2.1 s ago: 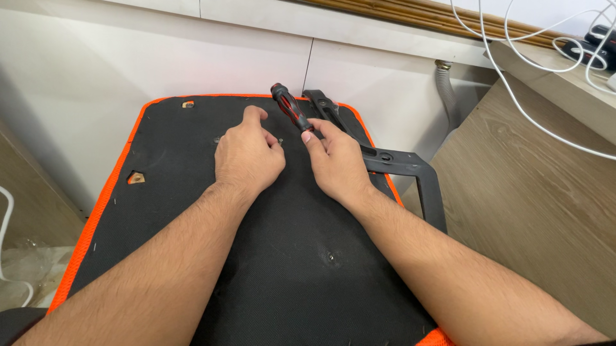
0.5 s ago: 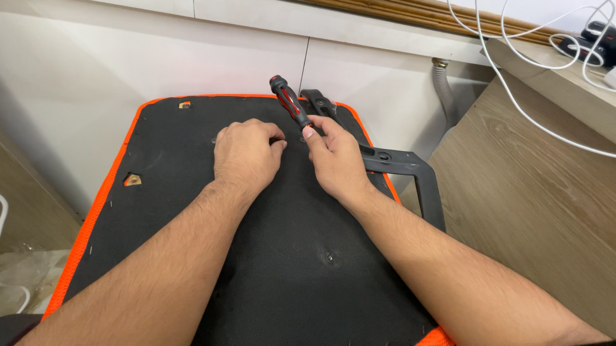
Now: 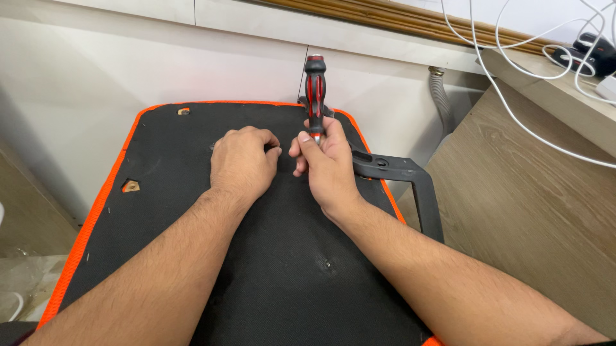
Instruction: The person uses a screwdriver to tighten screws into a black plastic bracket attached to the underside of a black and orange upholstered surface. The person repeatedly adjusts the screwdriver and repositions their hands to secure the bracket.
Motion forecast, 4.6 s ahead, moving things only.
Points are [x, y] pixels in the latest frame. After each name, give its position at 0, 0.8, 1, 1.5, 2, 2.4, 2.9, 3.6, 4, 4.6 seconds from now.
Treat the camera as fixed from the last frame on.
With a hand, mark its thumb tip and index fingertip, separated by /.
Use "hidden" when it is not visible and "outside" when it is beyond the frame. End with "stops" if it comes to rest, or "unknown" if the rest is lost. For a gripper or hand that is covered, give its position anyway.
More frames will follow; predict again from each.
red and black screwdriver: [315, 108] [313, 81] [316, 99] [317, 100] [317, 101] [299, 94] [293, 89] [292, 84] [279, 88] [321, 100]
right hand: [302, 132]/[302, 124] [298, 84]/[303, 79] [298, 107]/[301, 100] [296, 110]/[304, 98] [294, 111]/[301, 98] [279, 106]/[288, 95] [275, 104]/[283, 97] [271, 101]/[284, 96] [262, 108]/[277, 102] [303, 105]/[302, 93]

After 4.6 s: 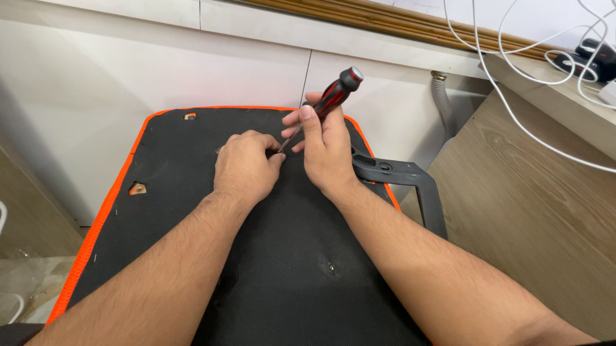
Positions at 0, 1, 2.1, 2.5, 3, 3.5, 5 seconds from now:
red and black screwdriver: [325, 104] [315, 91] [313, 88] [313, 87] [322, 93] [324, 97] [318, 90]
left hand: [282, 158]/[277, 153] [281, 156]/[277, 151] [283, 154]/[278, 151] [284, 153]/[278, 151] [282, 152]/[278, 150] [285, 153]/[278, 151] [305, 156]/[298, 137]
right hand: [307, 108]/[307, 96] [300, 104]/[304, 83] [296, 100]/[297, 95] [297, 99]/[294, 98] [306, 99]/[308, 90] [299, 102]/[297, 104] [293, 105]/[294, 119]

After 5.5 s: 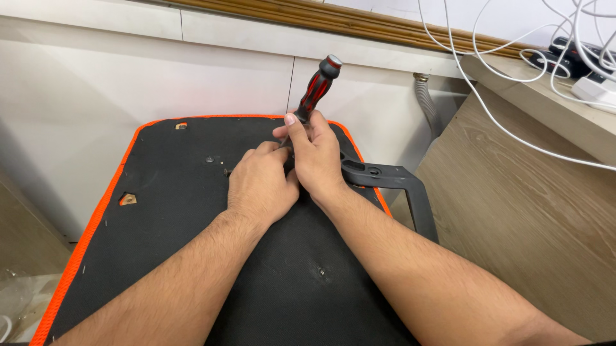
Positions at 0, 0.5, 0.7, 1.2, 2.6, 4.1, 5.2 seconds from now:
red and black screwdriver: [311, 99] [319, 108] [318, 104] [310, 111] [345, 125] [308, 126] [303, 128]
left hand: [296, 172]/[287, 157] [292, 175]/[285, 169] [291, 176]/[283, 169] [291, 176]/[284, 166] [278, 165]/[280, 153] [271, 166]/[271, 161] [269, 172]/[268, 158]
right hand: [291, 119]/[287, 122] [294, 124]/[298, 111] [301, 119]/[293, 109] [282, 126]/[279, 137] [327, 123]/[316, 133] [298, 140]/[297, 151] [294, 146]/[301, 152]

